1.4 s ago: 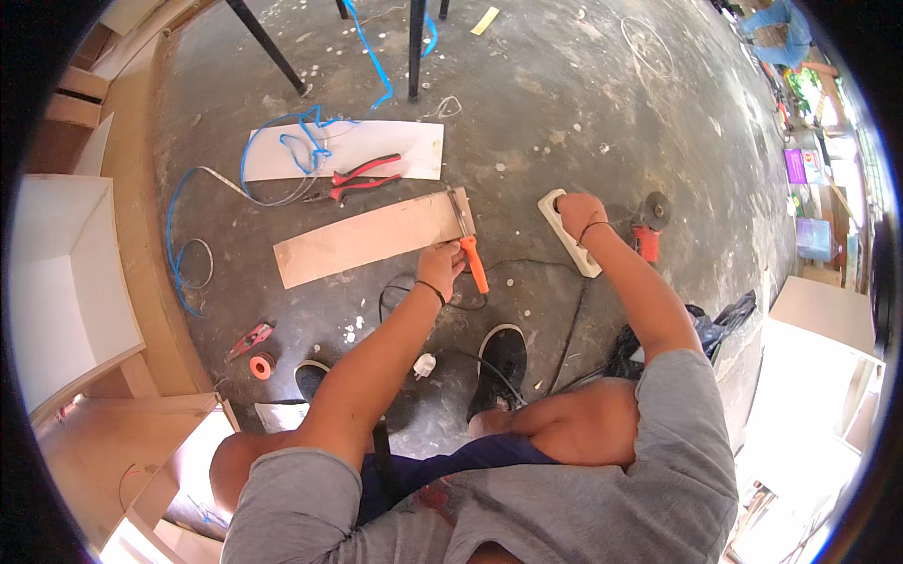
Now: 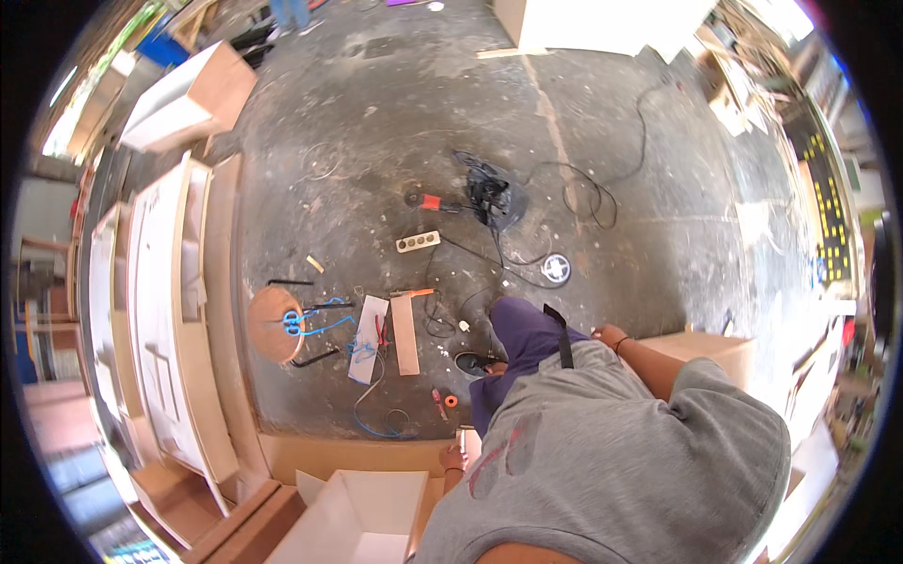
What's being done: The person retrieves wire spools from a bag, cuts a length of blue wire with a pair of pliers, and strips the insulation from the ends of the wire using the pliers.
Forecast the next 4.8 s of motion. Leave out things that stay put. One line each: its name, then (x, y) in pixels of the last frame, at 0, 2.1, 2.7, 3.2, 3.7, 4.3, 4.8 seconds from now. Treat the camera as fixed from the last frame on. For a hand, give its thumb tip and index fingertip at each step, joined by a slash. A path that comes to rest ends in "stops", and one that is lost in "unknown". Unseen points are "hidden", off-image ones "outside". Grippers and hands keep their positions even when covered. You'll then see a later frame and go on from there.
left hand: (456, 445)/(454, 443) (745, 228)/(741, 226) (809, 261)/(808, 262) (794, 272)/(792, 270) (833, 309)/(832, 308) (843, 316)/(841, 315) (854, 312)/(853, 311)
right hand: (589, 337)/(589, 336) (780, 331)/(776, 333) (786, 338)/(781, 340) (819, 353)/(815, 355) (818, 361)/(815, 361) (842, 363)/(840, 364) (834, 361)/(832, 362)

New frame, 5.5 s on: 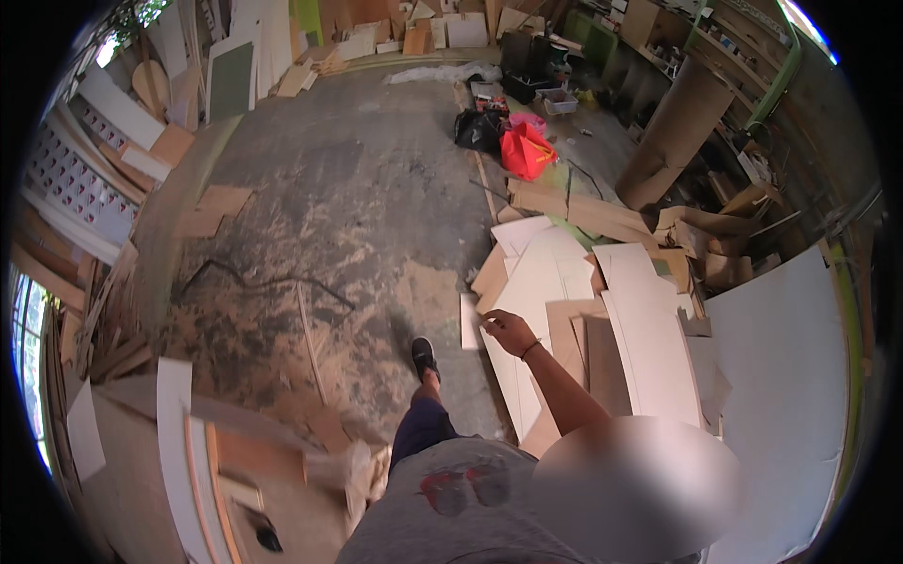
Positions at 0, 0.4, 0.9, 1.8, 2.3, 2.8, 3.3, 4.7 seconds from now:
left hand: (387, 490)/(387, 492) (347, 342)/(348, 345) (373, 241)/(372, 244) (440, 115)/(438, 120) (478, 134)/(471, 131) (497, 132)/(497, 129) (502, 153)/(500, 157) (491, 141)/(487, 140)
right hand: (489, 329)/(491, 323) (542, 373)/(544, 377) (502, 203)/(504, 211) (511, 151)/(510, 158) (510, 148)/(512, 152) (533, 149)/(535, 157) (533, 171)/(536, 173) (508, 165)/(508, 170)

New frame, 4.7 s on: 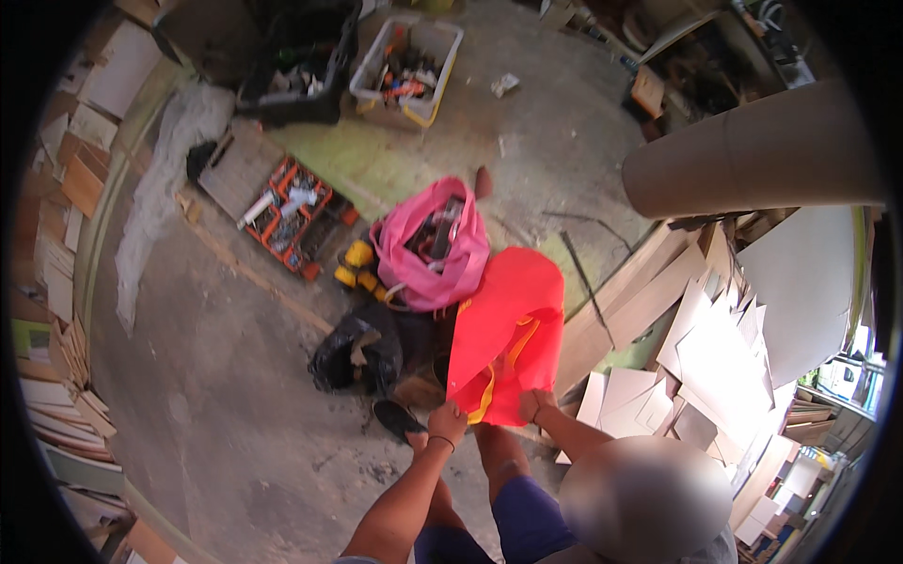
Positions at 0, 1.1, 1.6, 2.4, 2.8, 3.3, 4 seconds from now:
red tote bag with yellow handles: (508, 336) (521, 316) (521, 321) (531, 321) (532, 322) (531, 327) (540, 323)
thin pinkish-red plastic bag: hidden (524, 324) (498, 343) (529, 351) (498, 341) (509, 362) (521, 339)
left hand: (465, 413)/(456, 416) (477, 301)/(472, 276) (487, 296)/(494, 264) (480, 330)/(497, 290) (480, 334)/(497, 289) (482, 338)/(493, 294) (477, 333)/(484, 289)
right hand: (522, 405)/(523, 405) (586, 353)/(587, 351) (485, 324)/(495, 302) (546, 363)/(548, 359) (503, 320)/(514, 306) (528, 356)/(529, 341) (566, 313)/(571, 301)

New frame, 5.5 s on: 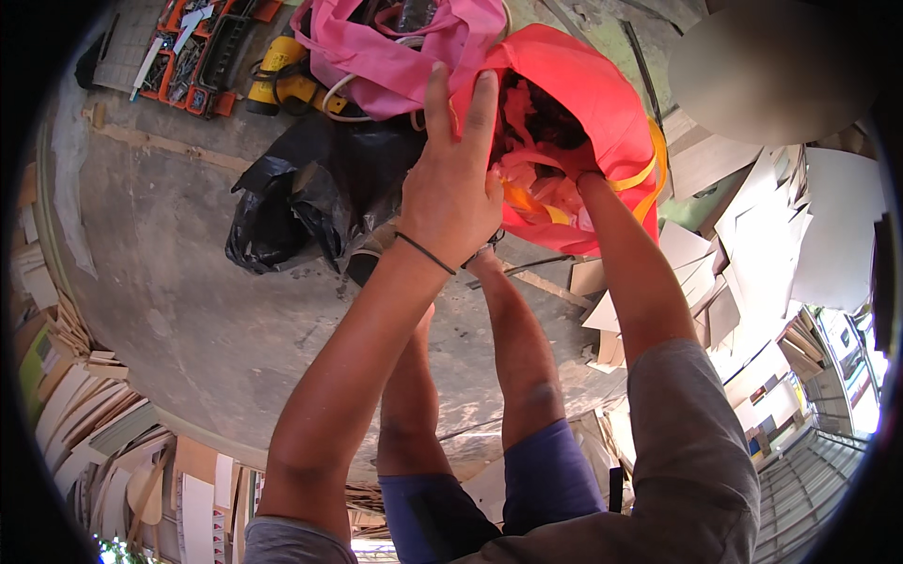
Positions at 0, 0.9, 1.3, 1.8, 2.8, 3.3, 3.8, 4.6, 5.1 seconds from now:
red tote bag with yellow handles: (571, 134) (565, 131) (567, 141) (549, 143) (602, 185) stops
spool of black-and-white wire: hidden (570, 235) (525, 241) (516, 253) outside hidden hidden (670, 563) (679, 525)
spool of blue wire: hidden hidden hidden hidden (584, 546) outside (517, 498) (454, 490) (521, 490)
left hand: (482, 173)/(481, 73) (599, 258)/(547, 207) (532, 246)/(514, 215) (501, 254)/(492, 226) outside/(299, 540) unknown
right hand: (533, 142)/(552, 111) (556, 260)/(598, 189) (519, 276)/(542, 194) (554, 112)/(567, 96) (597, 548)/(607, 527) outside (527, 502)/(534, 500) (454, 497)/(447, 495) (517, 497)/(509, 498)

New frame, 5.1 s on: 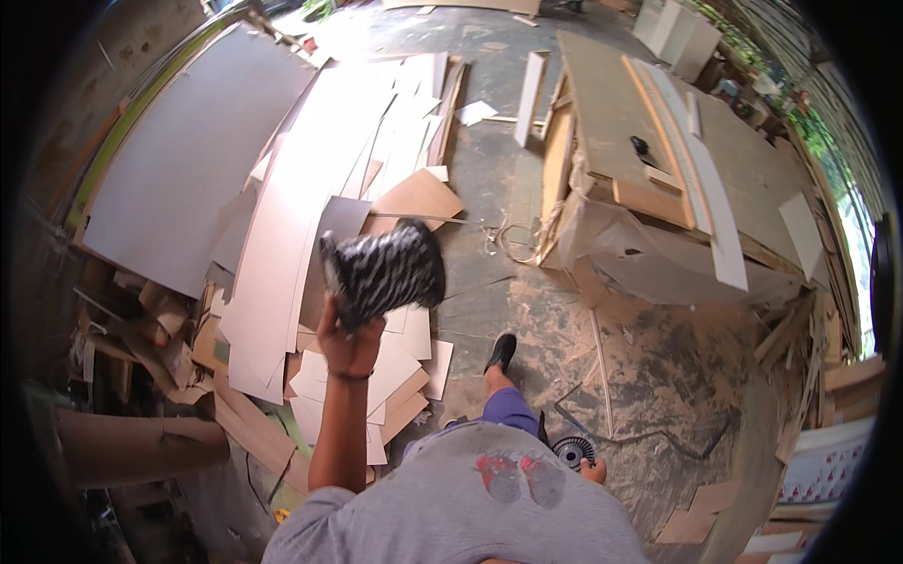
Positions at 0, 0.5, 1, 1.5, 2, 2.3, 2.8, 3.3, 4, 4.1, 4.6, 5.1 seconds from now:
spool of black-and-white wire: (384, 274) (433, 96) (438, 22) outside outside outside outside outside outside outside outside outside
spool of blue wire: (571, 454) (555, 244) (526, 100) (521, 37) (533, 50) (548, 86) (579, 61) (589, 42) (599, 24) (599, 20) (595, 14) (591, 10)
left hand: (325, 301)/(345, 281) (388, 129)/(402, 116) (411, 39)/(417, 33) outside outside outside outside outside outside outside outside outside
right hand: (580, 459)/(590, 461) (569, 240)/(574, 238) (538, 97)/(542, 101) (531, 35)/(534, 40) (539, 49)/(545, 52) (554, 84)/(560, 89) (582, 59)/(585, 65) (584, 55)/(588, 59) (602, 23)/(602, 26) (601, 19)/(601, 21) (590, 28)/(592, 30) (595, 9)/(596, 11)

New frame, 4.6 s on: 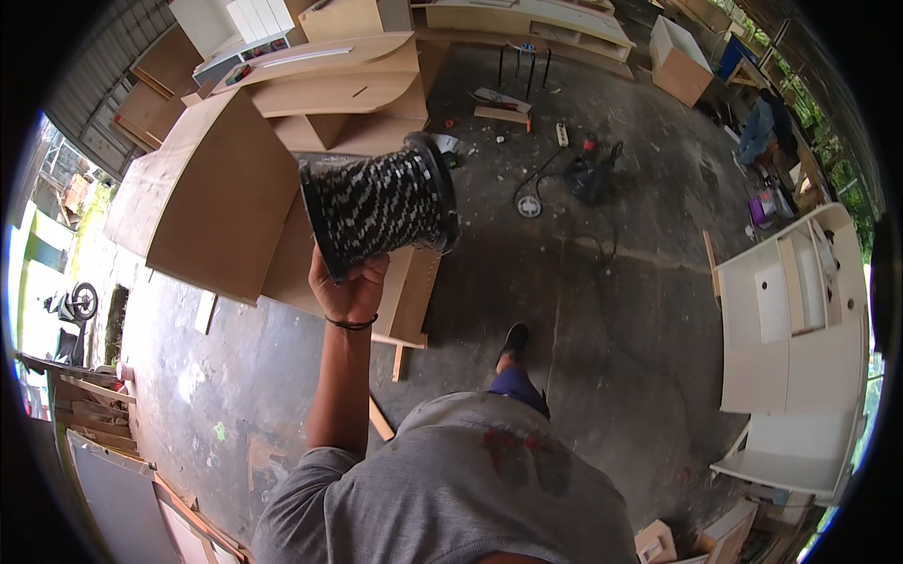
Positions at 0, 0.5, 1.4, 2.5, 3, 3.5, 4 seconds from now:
spool of black-and-white wire: (378, 204) (390, 54) outside (574, 41) (555, 98) (548, 104) (545, 97)
spool of blue wire: (613, 419) (637, 302) (576, 206) (551, 158) (573, 140) (571, 132) (585, 125)
left hand: (319, 240)/(336, 218) (358, 87)/(368, 68) outside (568, 36)/(568, 39) (555, 94)/(552, 96) (546, 99)/(544, 101) (531, 98)/(528, 99)
right hand: (559, 467)/(561, 474) (651, 306)/(650, 312) (589, 207)/(590, 214) (563, 162)/(562, 167) (588, 136)/(588, 143) (582, 128)/(583, 132) (592, 124)/(590, 128)

